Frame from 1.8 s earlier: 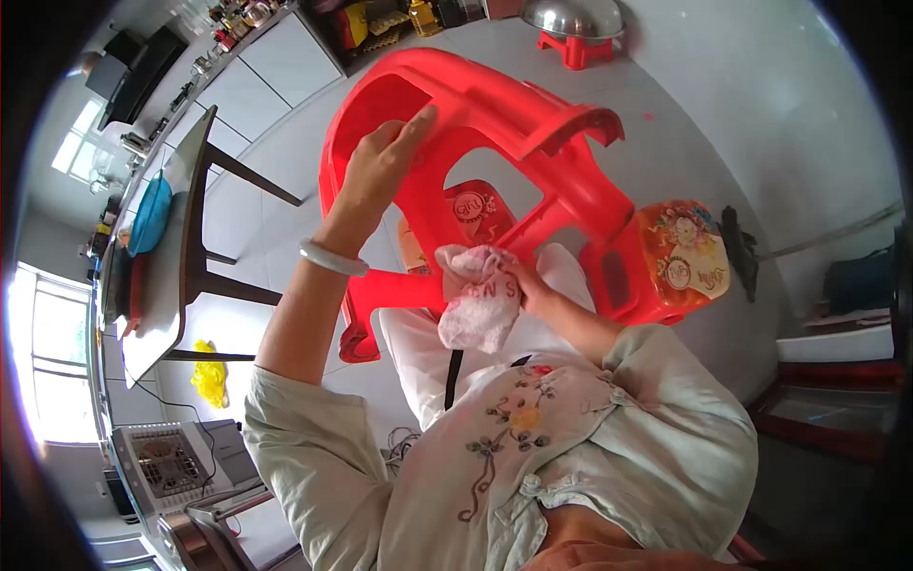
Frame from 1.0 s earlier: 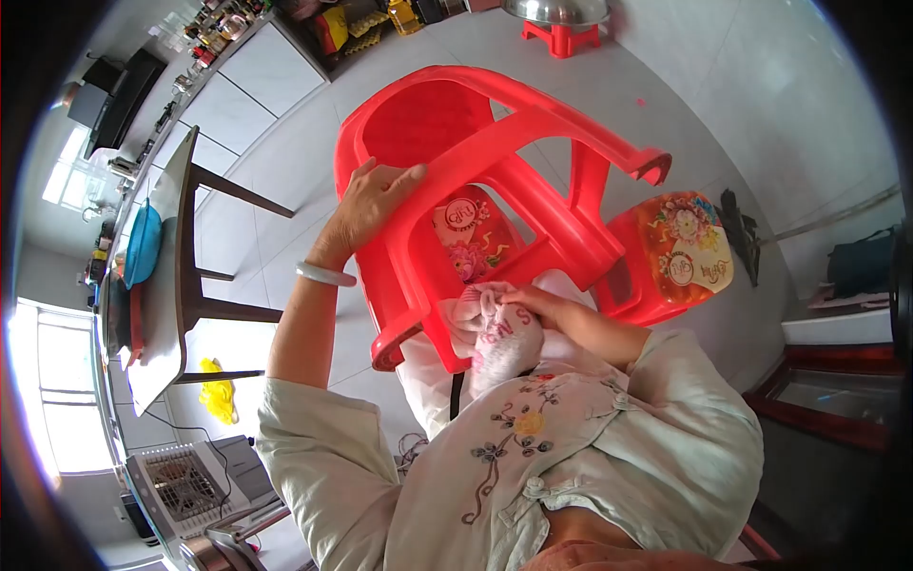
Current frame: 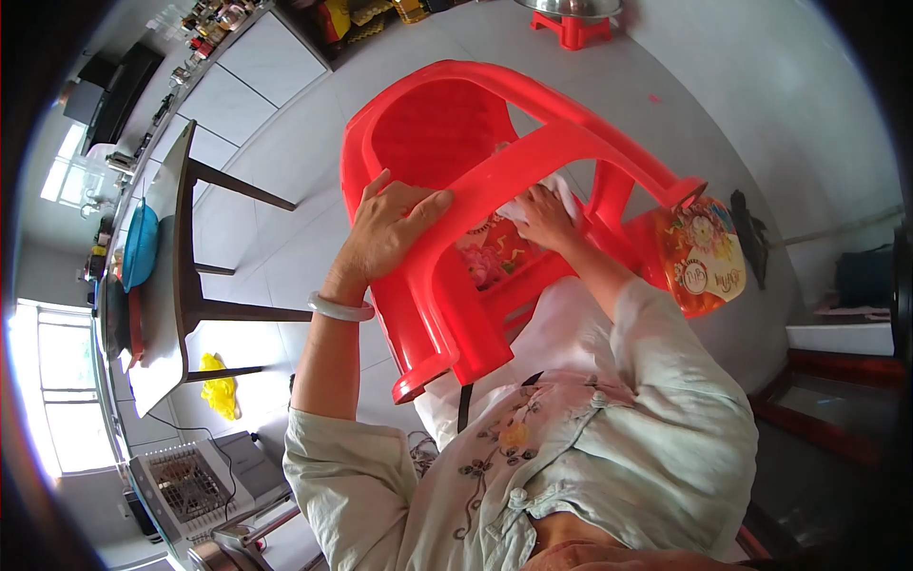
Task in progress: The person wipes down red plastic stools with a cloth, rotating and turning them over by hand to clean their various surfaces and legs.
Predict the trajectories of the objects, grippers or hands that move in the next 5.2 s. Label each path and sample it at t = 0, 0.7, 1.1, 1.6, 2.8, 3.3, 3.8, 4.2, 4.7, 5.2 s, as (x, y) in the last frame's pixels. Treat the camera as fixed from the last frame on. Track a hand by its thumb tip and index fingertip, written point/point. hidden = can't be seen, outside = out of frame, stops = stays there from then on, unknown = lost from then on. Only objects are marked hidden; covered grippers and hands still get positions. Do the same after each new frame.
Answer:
red plastic stool with floral seat: (492, 207) (482, 203) (491, 200) (487, 219) (489, 217) (473, 231) (464, 244) (412, 199) (364, 179) (322, 143)
white cloth with pink print: (542, 197) (482, 151) (434, 189) (491, 321) (624, 260) (455, 272) (442, 275) (409, 252) (469, 224) (549, 238)
left hand: (445, 197)/(438, 203) (438, 203)/(434, 205) (436, 203)/(433, 206) (428, 205)/(428, 204) (380, 183)/(382, 176) (382, 219)/(355, 186) (343, 220)/(332, 207) (282, 247)/(318, 222) (229, 254)/(233, 230) (229, 260)/(243, 210)
right hand: (521, 219)/(514, 189) (477, 182)/(475, 173) (416, 217)/(414, 208) (505, 355)/(483, 349) (660, 229)/(641, 226) (500, 189)/(445, 185) (437, 223)/(426, 201) (444, 255)/(425, 225) (527, 253)/(500, 208) (547, 196)/(540, 183)

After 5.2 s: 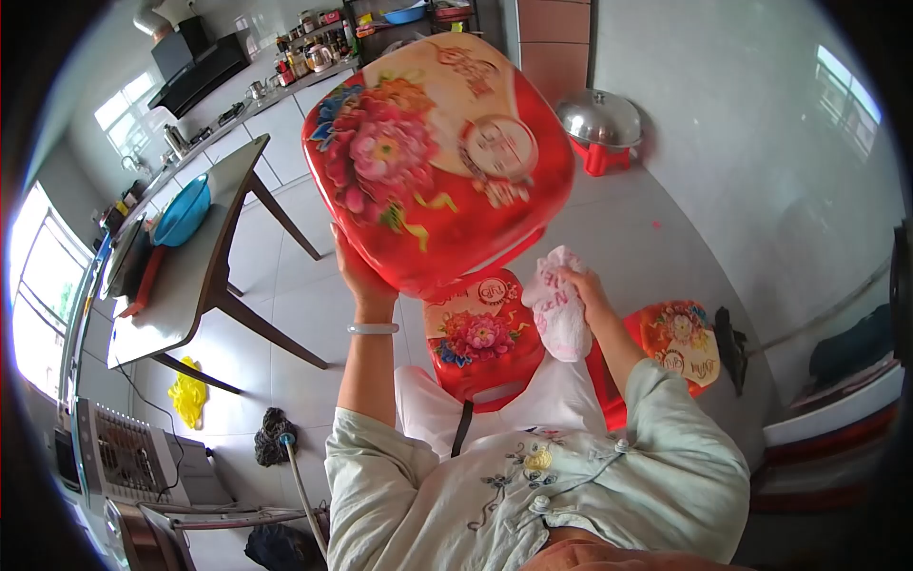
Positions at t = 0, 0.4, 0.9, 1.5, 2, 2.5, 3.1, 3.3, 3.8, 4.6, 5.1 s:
red plastic stool with floral seat: (435, 178) (493, 234) (475, 241) (452, 241) (452, 250) (448, 236) (452, 247) (456, 249) (459, 245) (454, 249) (462, 253)
white cloth with pink print: (558, 303) (586, 328) (578, 348) (418, 249) (364, 206) (403, 289) (409, 159) (484, 148) (537, 218) (473, 277) (486, 289)
left hand: (335, 227)/(357, 200) (423, 272)/(426, 295) (398, 295)/(421, 289) (408, 305)/(432, 306) (404, 303)/(432, 310) (412, 321)/(425, 312) (399, 317)/(423, 309) (401, 308)/(426, 300) (403, 304)/(427, 298) (400, 308)/(423, 296) (399, 301)/(421, 291)
right hand: (561, 269)/(557, 261) (604, 253)/(589, 244) (579, 288)/(574, 284) (449, 316)/(416, 301) (357, 222)/(341, 207) (408, 324)/(387, 326) (431, 164)/(413, 157) (484, 130)/(474, 118) (574, 239)/(553, 225) (519, 299)/(501, 294) (496, 323)/(477, 321)

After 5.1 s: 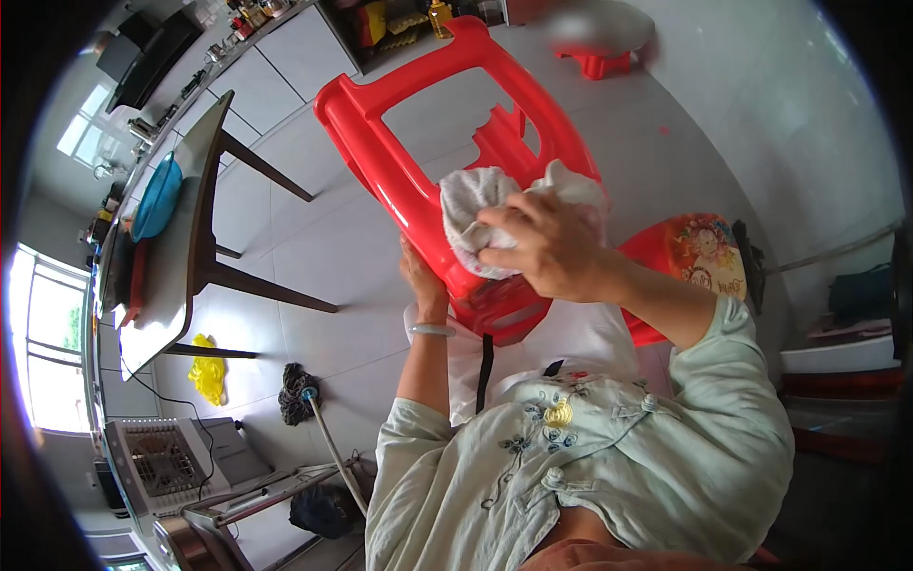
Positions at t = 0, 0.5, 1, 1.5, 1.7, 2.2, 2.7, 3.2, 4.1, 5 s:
red plastic stool with floral seat: (464, 171) (459, 168) (461, 169) (467, 170) (468, 167) (477, 155) (475, 150) (498, 161) (461, 167) (474, 173)
white cloth with pink print: (499, 214) (505, 210) (487, 218) (593, 131) (603, 189) (600, 217) (577, 280) (633, 238) (363, 140) (497, 66)
left hand: (397, 237)/(421, 221) (402, 238)/(420, 221) (398, 246)/(423, 230) (393, 242)/(417, 226) (397, 241)/(415, 222) (552, 168)/(522, 141) (488, 163)/(482, 186) (411, 225)/(436, 214) (405, 236)/(437, 232) (406, 235)/(433, 226)
right hand: (516, 255)/(493, 255) (547, 233)/(529, 238) (512, 252)/(493, 256) (610, 178)/(600, 156) (605, 192)/(601, 170) (595, 217)/(590, 207) (599, 249)/(587, 223) (638, 223)/(632, 188) (367, 183)/(355, 175) (487, 42)/(489, 31)

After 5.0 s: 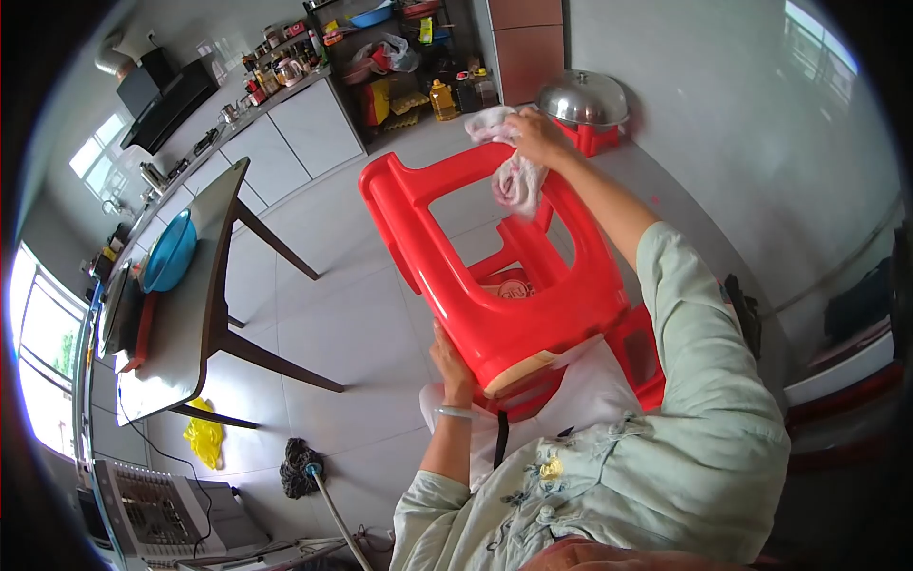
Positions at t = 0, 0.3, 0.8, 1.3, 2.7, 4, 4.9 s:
red plastic stool with floral seat: (495, 264) (493, 268) (490, 262) (497, 254) (508, 253) (485, 268) (477, 266)
white cloth with pink print: (511, 160) (528, 154) (592, 250) (507, 335) (586, 376) (523, 210) (392, 256)
left hand: (434, 322)/(456, 313) (430, 324)/(445, 311) (426, 325)/(451, 314) (440, 332)/(451, 311) (567, 280)/(550, 287) (419, 328)/(443, 318) (417, 333)/(449, 329)
right hand: (502, 137)/(503, 125) (512, 143)/(505, 130) (594, 278)/(593, 253) (513, 401)/(494, 391) (597, 333)/(582, 331) (538, 258)/(524, 215) (381, 294)/(366, 295)

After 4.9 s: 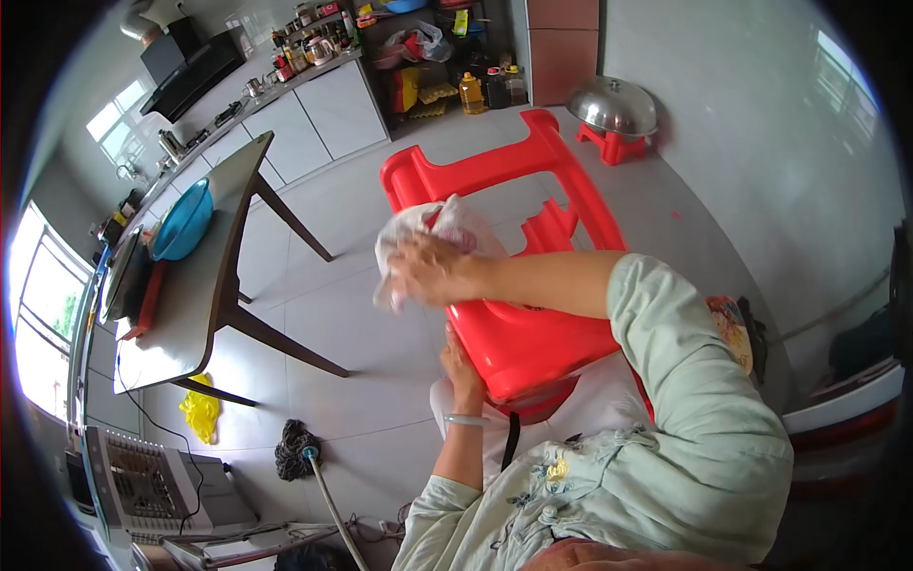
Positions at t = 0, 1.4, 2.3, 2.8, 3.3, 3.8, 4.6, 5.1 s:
red plastic stool with floral seat: (511, 264) (505, 262) (502, 257) (506, 264) (597, 247) (724, 262) (746, 298) (722, 325)
white cloth with pink print: (425, 246) (617, 236) (508, 380) (634, 355) (657, 374) (774, 394) (789, 395) (746, 405)
left hand: (444, 327)/(475, 325) (443, 326)/(465, 317) (476, 344)/(463, 322) (453, 323)/(461, 304) (559, 259)/(570, 240) (705, 233)/(725, 226) (716, 242)/(735, 247) (697, 290)/(702, 308)
right hand: (410, 284)/(394, 284) (616, 221)/(606, 196) (539, 424)/(522, 419) (625, 357)/(622, 344) (664, 348)/(648, 335) (802, 351)/(790, 327) (825, 343)/(818, 333) (779, 362)/(775, 370)

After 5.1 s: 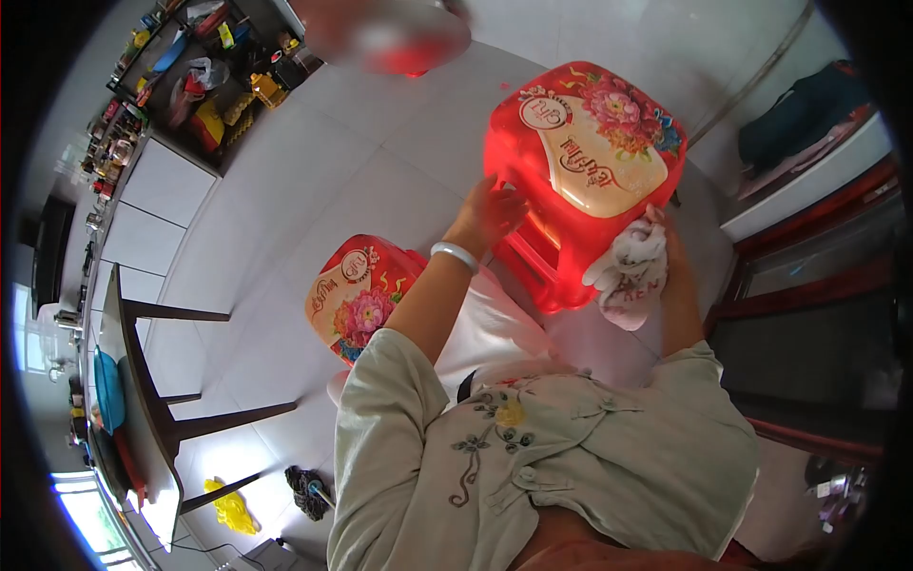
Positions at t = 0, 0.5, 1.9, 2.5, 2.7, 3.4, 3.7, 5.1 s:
red plastic stool with floral seat: (582, 178) (568, 215) stops
white cloth with pink print: (631, 271) (618, 300) (381, 267) (332, 257) (315, 317) (331, 282) (350, 330) (417, 254)
left hand: (491, 176)/(515, 188) (408, 258)/(421, 261) (342, 345)/(334, 348) (342, 350)/(336, 353) (344, 351)/(338, 352) (342, 351)/(337, 351) (339, 356)/(345, 350) (316, 329)/(331, 324)
right hand: (652, 205)/(652, 215) (618, 251)/(612, 249) (381, 248)/(376, 235) (332, 288)/(311, 279) (324, 345)/(306, 340) (342, 312)/(319, 305) (377, 355)/(354, 355) (390, 236)/(390, 232)

